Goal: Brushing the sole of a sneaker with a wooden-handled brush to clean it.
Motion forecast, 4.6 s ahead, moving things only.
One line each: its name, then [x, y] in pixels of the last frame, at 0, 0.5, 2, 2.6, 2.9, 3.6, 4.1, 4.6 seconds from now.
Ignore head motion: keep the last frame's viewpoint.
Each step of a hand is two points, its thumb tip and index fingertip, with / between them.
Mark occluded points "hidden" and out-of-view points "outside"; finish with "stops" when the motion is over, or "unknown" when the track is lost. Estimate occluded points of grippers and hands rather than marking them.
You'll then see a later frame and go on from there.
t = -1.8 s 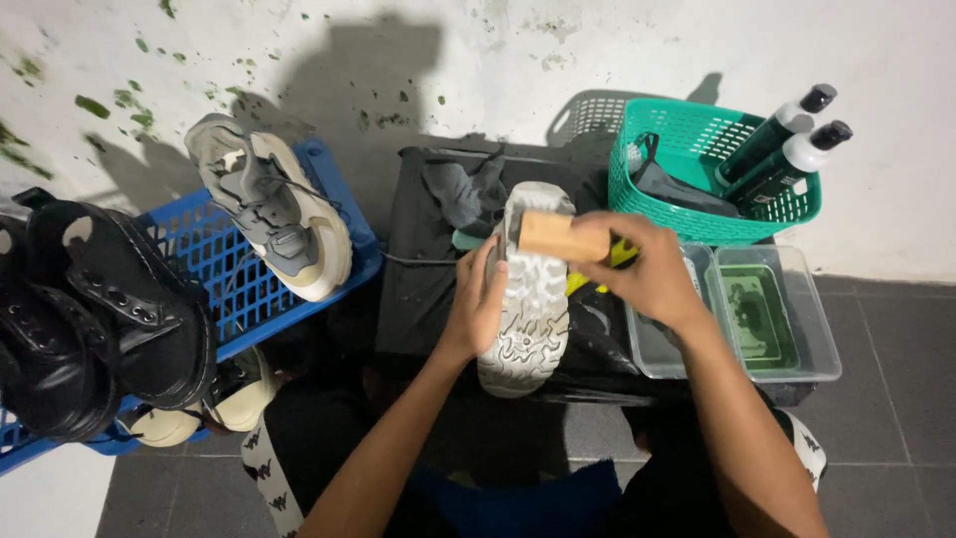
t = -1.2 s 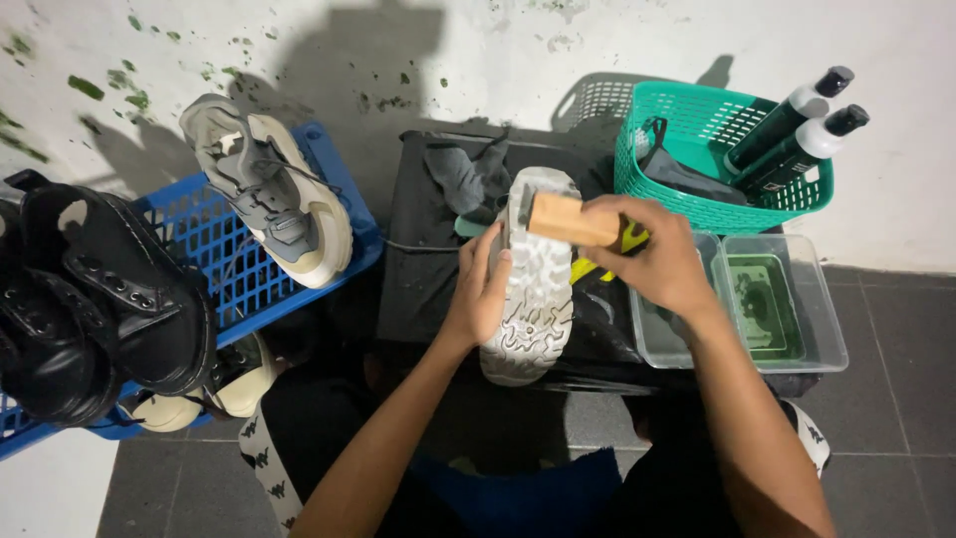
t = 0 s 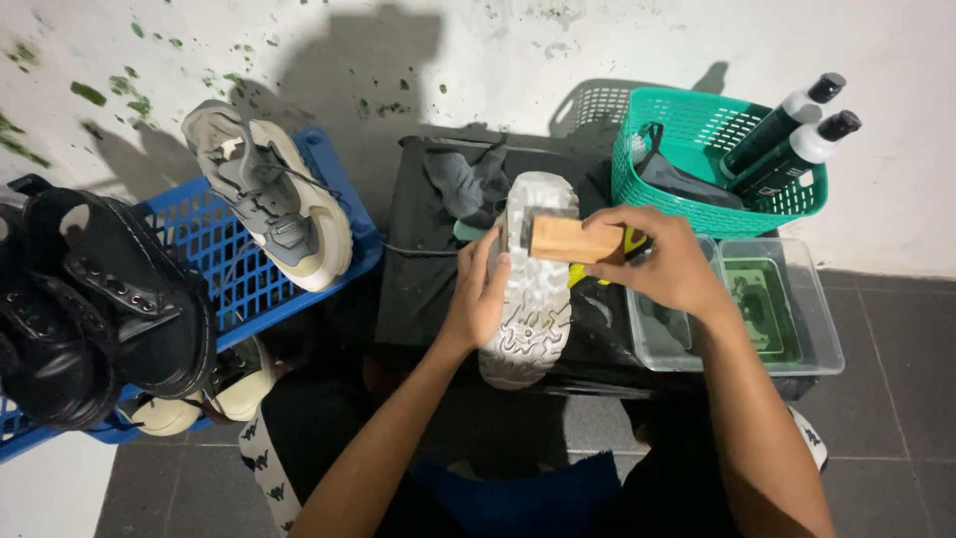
wooden-handled brush: [577, 241] [574, 242] [572, 226] [568, 238] [564, 226] [559, 228] [575, 214] [559, 230]
left hand: [502, 253]/[495, 227] [508, 255]/[496, 227] [512, 255]/[496, 225] [513, 255]/[497, 225] [514, 257]/[497, 225] [513, 256]/[496, 227] [518, 264]/[497, 228] [540, 282]/[500, 214]
right hand: [589, 265]/[591, 220] [588, 270]/[583, 227] [578, 254]/[581, 206] [582, 265]/[577, 218] [572, 256]/[571, 213] [564, 257]/[564, 220] [580, 246]/[583, 208] [563, 257]/[557, 220]

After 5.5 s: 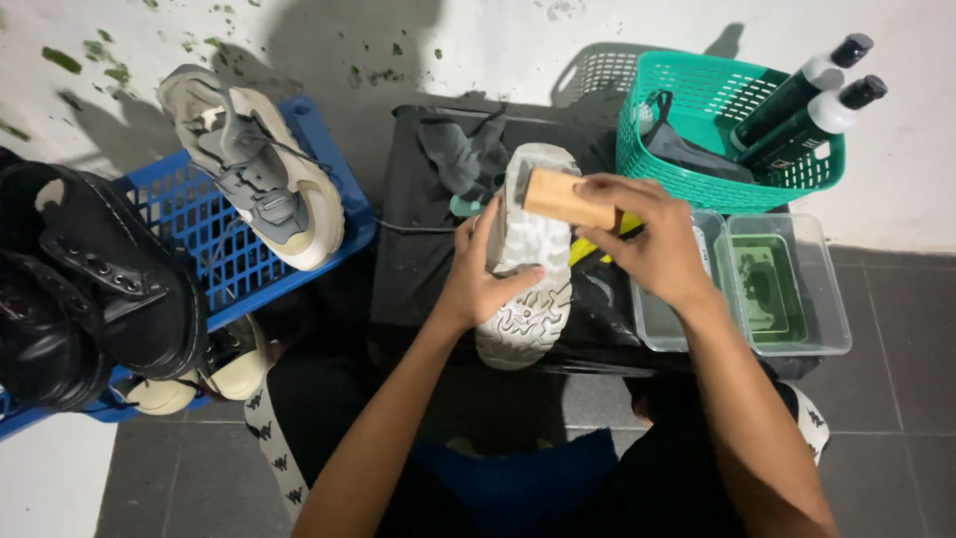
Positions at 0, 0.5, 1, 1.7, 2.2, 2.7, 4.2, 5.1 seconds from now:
wooden-handled brush: [569, 199] [562, 228] [556, 220] [563, 239] [560, 252] [561, 244] [542, 239] [540, 236]
left hand: [544, 275]/[496, 197] [541, 278]/[496, 198] [537, 261]/[500, 199] [499, 230]/[491, 199] [499, 234]/[492, 200] [493, 234]/[491, 199] [488, 239]/[490, 200] [497, 238]/[491, 204]
right hand: [573, 234]/[579, 195] [568, 261]/[571, 215] [565, 254]/[562, 214] [575, 269]/[576, 208] [576, 279]/[563, 225] [574, 277]/[578, 234] [561, 267]/[550, 219] [535, 263]/[528, 214]

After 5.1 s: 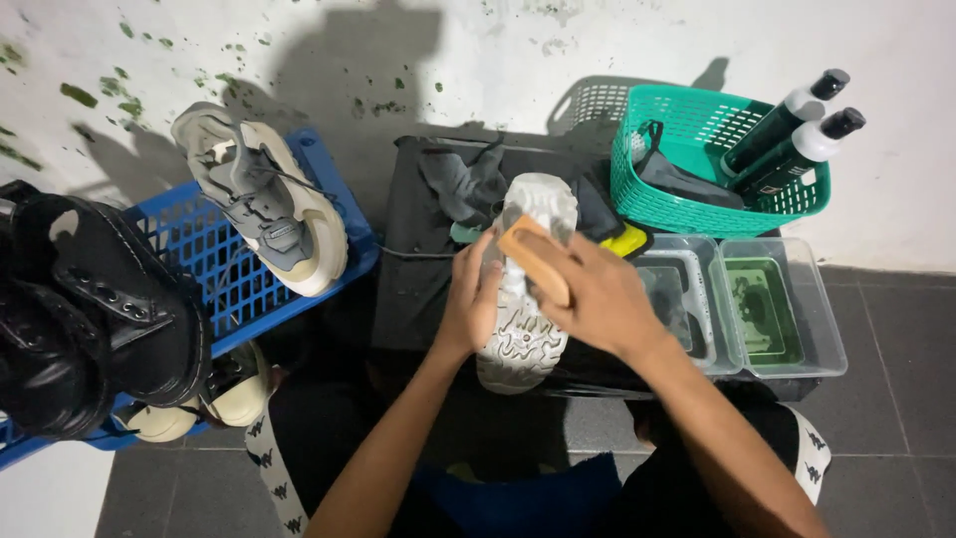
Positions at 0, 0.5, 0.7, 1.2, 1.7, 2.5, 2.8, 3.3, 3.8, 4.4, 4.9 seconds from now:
wooden-handled brush: [538, 262] [548, 232] [525, 259] [561, 210] [568, 206] [561, 232] [565, 241] [563, 239] [563, 240] [562, 242] [553, 233]
left hand: [496, 263]/[490, 230] [501, 258]/[491, 230] [511, 261]/[495, 230] [516, 271]/[491, 227] [522, 264]/[510, 192] [523, 264]/[551, 211] [527, 263]/[560, 216] [521, 262]/[555, 215] [527, 263]/[563, 216] [522, 262]/[564, 215] [530, 261]/[534, 198]
right hand: [533, 288]/[526, 241] [541, 261]/[550, 201] [518, 288]/[522, 229] [554, 236]/[555, 184] [567, 241]/[570, 196] [509, 411]/[520, 292] [545, 435]/[514, 332] [570, 431]/[511, 343] [611, 240]/[594, 237] [612, 206]/[638, 261] [538, 252]/[544, 189]

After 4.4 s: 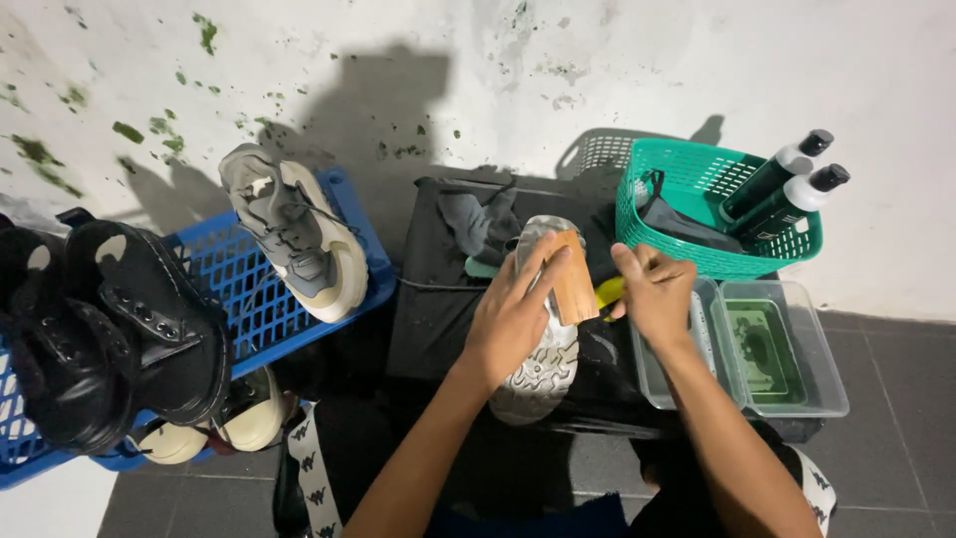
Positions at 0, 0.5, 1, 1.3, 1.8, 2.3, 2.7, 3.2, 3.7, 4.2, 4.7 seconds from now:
wooden-handled brush: [569, 278] [560, 270] [567, 264] [574, 264] [547, 296] [565, 258] [552, 293] [568, 257] [556, 303] [574, 300] [576, 301]
left hand: [531, 296]/[570, 254] [538, 295]/[543, 237] [516, 278]/[507, 225] [515, 276]/[514, 231] [516, 279]/[519, 238] [511, 275]/[519, 235] [513, 278]/[521, 237] [506, 283]/[515, 242] [503, 282]/[514, 241] [501, 283]/[512, 241] [509, 275]/[512, 243]
right hand: [615, 247]/[640, 298] [547, 287]/[553, 229] [557, 290]/[564, 222] [564, 288]/[575, 219] [539, 328]/[531, 258] [549, 285]/[552, 259] [536, 320]/[525, 296] [563, 279]/[560, 276] [555, 329]/[548, 326] [574, 325]/[559, 302] [576, 334]/[567, 303]

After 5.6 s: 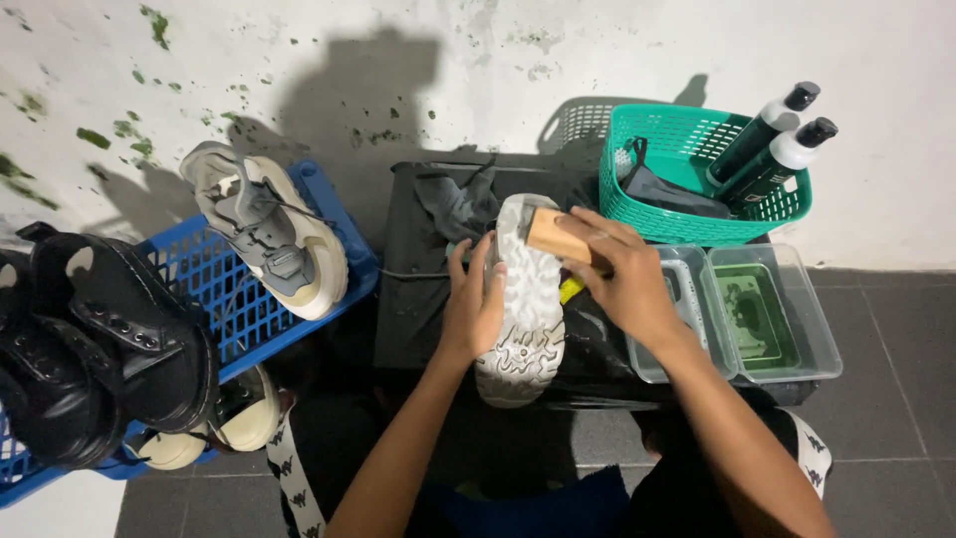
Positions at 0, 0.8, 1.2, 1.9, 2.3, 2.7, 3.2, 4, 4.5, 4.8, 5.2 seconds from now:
wooden-handled brush: [566, 238] [553, 280] [558, 265] [554, 268] [560, 269] [563, 260] [562, 256] [554, 247] [559, 232] [572, 216] [565, 217]
left hand: [499, 263]/[489, 234] [495, 262]/[488, 233] [494, 261]/[488, 235] [494, 261]/[486, 235] [491, 260]/[487, 236] [497, 260]/[486, 237] [506, 264]/[484, 236] [504, 253]/[484, 232] [518, 279]/[483, 247] [514, 270]/[480, 238] [518, 271]/[489, 241]
right hand: [564, 266]/[569, 239] [560, 307]/[552, 274] [558, 297]/[559, 265] [560, 298]/[561, 261] [561, 298]/[562, 253] [566, 292]/[565, 249] [553, 282]/[562, 239] [544, 273]/[556, 231] [557, 263]/[568, 240] [574, 250]/[573, 205] [571, 249]/[568, 217]

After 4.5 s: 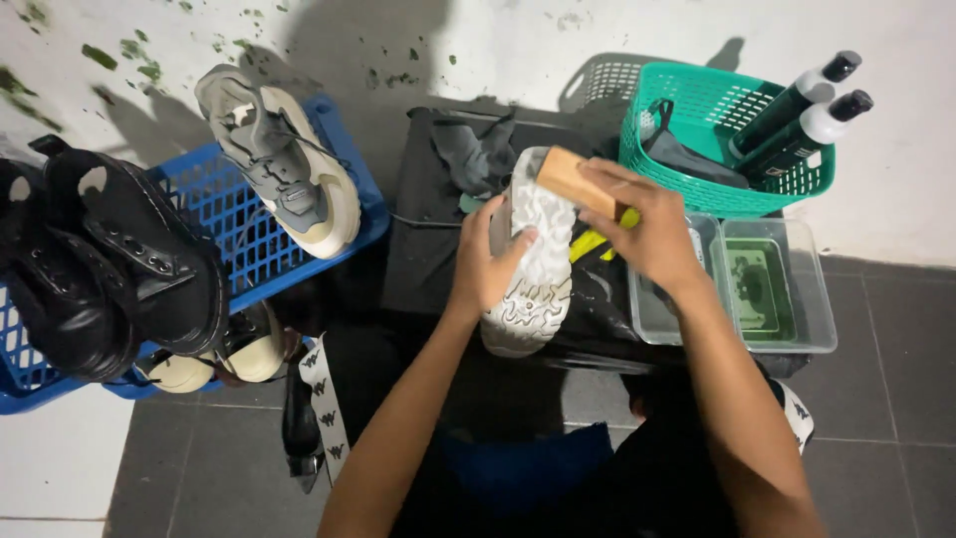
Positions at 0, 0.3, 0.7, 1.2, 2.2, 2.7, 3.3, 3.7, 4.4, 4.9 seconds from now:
wooden-handled brush: [580, 184] [594, 170] [587, 169] [594, 173] [562, 205] [572, 196] [577, 194] [579, 190] [572, 219] [567, 228]
left hand: [533, 230]/[499, 197] [530, 220]/[497, 187] [533, 222]/[506, 191] [536, 222]/[507, 189] [549, 237]/[509, 193] [559, 254]/[511, 190] [559, 253]/[512, 190] [556, 247]/[509, 192] [563, 263]/[511, 188] [563, 260]/[512, 188]
right hand: [575, 216]/[589, 193] [592, 205]/[596, 158] [590, 202]/[591, 169] [589, 204]/[600, 188] [564, 233]/[561, 213] [573, 226]/[580, 213] [577, 223]/[574, 193] [577, 221]/[587, 218] [577, 245]/[573, 210] [575, 255]/[572, 215]

